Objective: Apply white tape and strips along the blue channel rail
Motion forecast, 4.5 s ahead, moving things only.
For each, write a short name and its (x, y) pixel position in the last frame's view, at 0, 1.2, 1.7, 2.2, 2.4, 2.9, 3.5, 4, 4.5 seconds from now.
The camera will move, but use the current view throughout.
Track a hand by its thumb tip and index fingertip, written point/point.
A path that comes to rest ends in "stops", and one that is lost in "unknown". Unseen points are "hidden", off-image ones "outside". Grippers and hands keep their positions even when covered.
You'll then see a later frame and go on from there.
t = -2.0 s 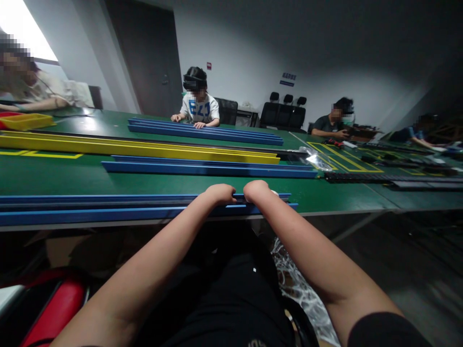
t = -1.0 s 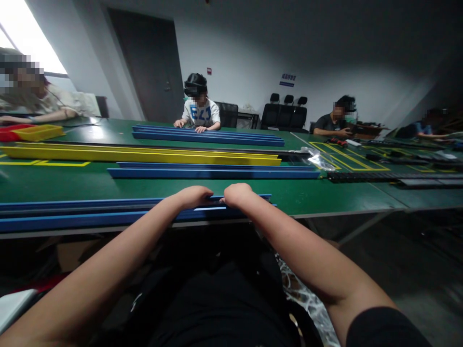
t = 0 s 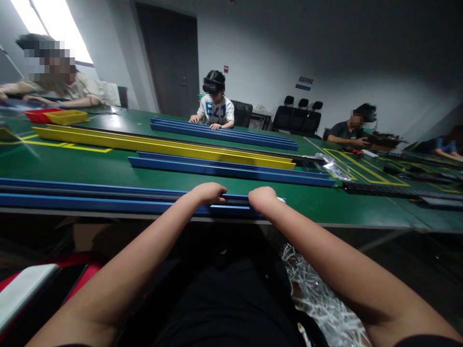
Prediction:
long blue channel rail: (137, 200) (140, 202) (143, 201) (140, 201) (145, 201) (153, 202) (157, 201) (146, 201) (138, 199)
left hand: (225, 201)/(222, 199) (225, 201)/(222, 198) (226, 201)/(222, 199) (227, 201)/(224, 198) (234, 202)/(229, 199) (250, 204)/(248, 200) (243, 202)/(239, 200) (222, 200)/(218, 198) (221, 200)/(217, 198)
right hand: (256, 203)/(255, 202) (256, 205)/(257, 201) (258, 205)/(254, 201) (256, 203)/(254, 202) (255, 204)/(253, 203) (254, 204)/(253, 200) (262, 193)/(261, 192) (261, 204)/(266, 199) (261, 204)/(264, 201)

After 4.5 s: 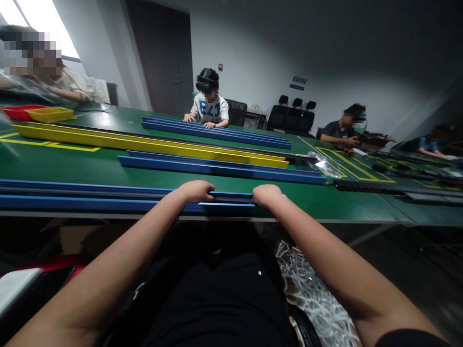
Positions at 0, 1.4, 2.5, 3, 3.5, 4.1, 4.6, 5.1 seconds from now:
long blue channel rail: (127, 199) (133, 200) (136, 200) (138, 201) (139, 201) (133, 199) (130, 198) (127, 198)
left hand: (213, 198)/(210, 197) (242, 201)/(240, 197) (241, 201)/(240, 197) (243, 202)/(242, 197) (249, 203)/(247, 198) stops
right hand: (253, 201)/(257, 199) (256, 203)/(256, 196) (257, 195)/(261, 191) (260, 195)/(260, 186) (266, 194)/(262, 192) stops

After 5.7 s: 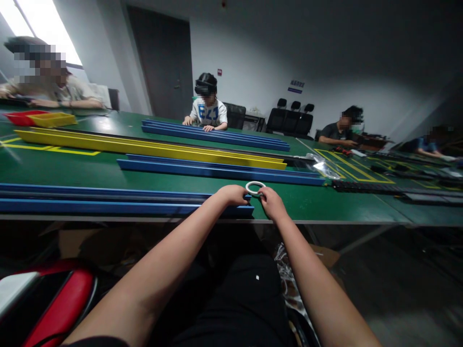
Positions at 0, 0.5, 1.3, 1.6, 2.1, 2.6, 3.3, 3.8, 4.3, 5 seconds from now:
long blue channel rail: (126, 200) (125, 200) (120, 199) (118, 200) (146, 201) (157, 201) (172, 200) (177, 200) stops
left hand: (248, 203)/(245, 200) (246, 203)/(244, 201) (218, 200)/(215, 190) (211, 214)/(205, 195) (261, 215)/(250, 200) (214, 206)/(214, 188) (241, 211)/(230, 196) (224, 211)/(219, 191) (222, 214)/(217, 195) (238, 213)/(230, 197)
right hand: (262, 197)/(257, 193) (260, 195)/(259, 195) (233, 192)/(237, 197) (221, 193)/(227, 198) (269, 197)/(270, 200) (265, 191)/(268, 199) (266, 194)/(268, 198) (277, 199)/(277, 196) (280, 206)/(280, 198) (246, 215)/(251, 194)

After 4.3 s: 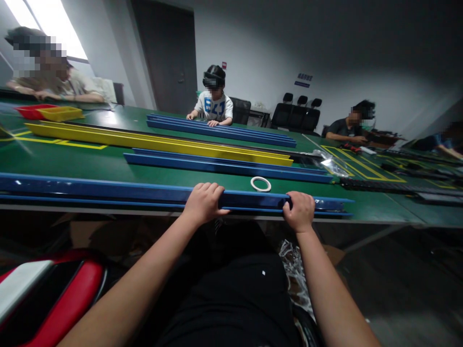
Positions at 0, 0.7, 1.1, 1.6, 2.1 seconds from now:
long blue channel rail: (184, 197) (187, 195) (189, 196) (191, 198) (203, 203)
left hand: (229, 210)/(224, 191) (245, 209)/(237, 192) (232, 210)/(237, 183) (221, 209)/(227, 189) (209, 214)/(218, 186)
right hand: (287, 203)/(287, 195) (253, 212)/(258, 191) (264, 210)/(266, 191) (254, 212)/(250, 191) (261, 218)/(257, 198)

